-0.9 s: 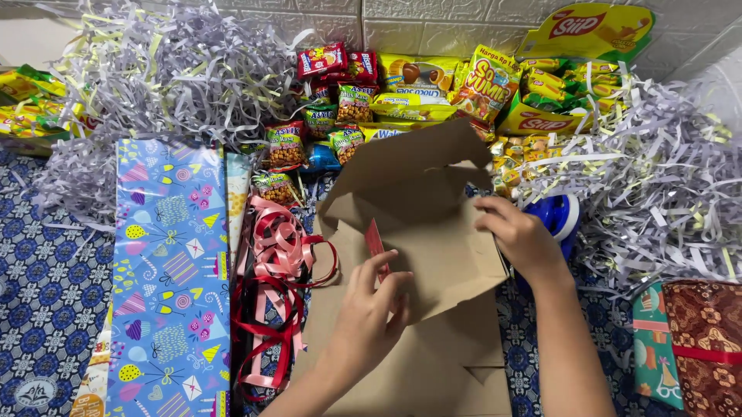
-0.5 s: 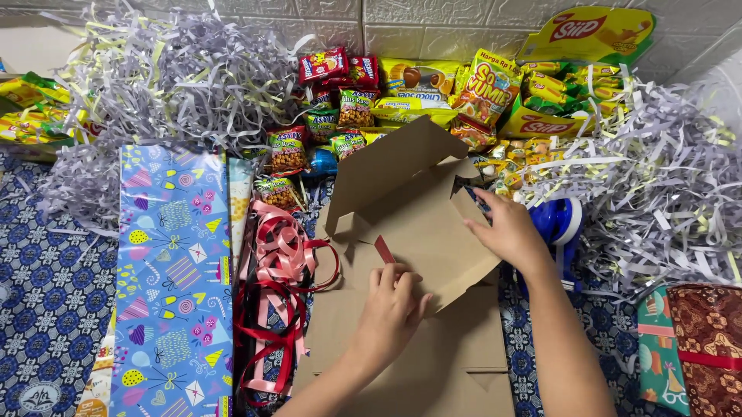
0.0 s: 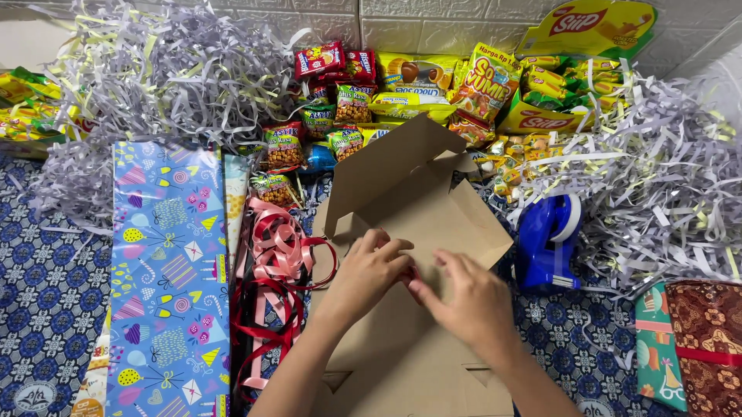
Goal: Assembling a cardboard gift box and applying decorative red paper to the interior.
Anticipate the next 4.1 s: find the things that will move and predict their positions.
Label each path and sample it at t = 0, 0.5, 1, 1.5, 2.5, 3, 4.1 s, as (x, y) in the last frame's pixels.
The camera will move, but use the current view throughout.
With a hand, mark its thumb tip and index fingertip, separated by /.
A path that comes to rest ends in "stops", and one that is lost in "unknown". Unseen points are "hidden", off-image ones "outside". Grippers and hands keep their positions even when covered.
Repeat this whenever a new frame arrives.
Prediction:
left hand: (406, 272)/(406, 265) (389, 254)/(385, 251) (387, 261)/(401, 263) (399, 257)/(412, 260) (403, 267)/(433, 258) (399, 275)/(435, 256) (415, 257)/(418, 251)
right hand: (415, 285)/(440, 254) (453, 307)/(450, 299) (432, 283)/(427, 268) (438, 282)/(437, 274) (441, 284)/(442, 276) (443, 280)/(443, 274) (453, 278)/(460, 273)

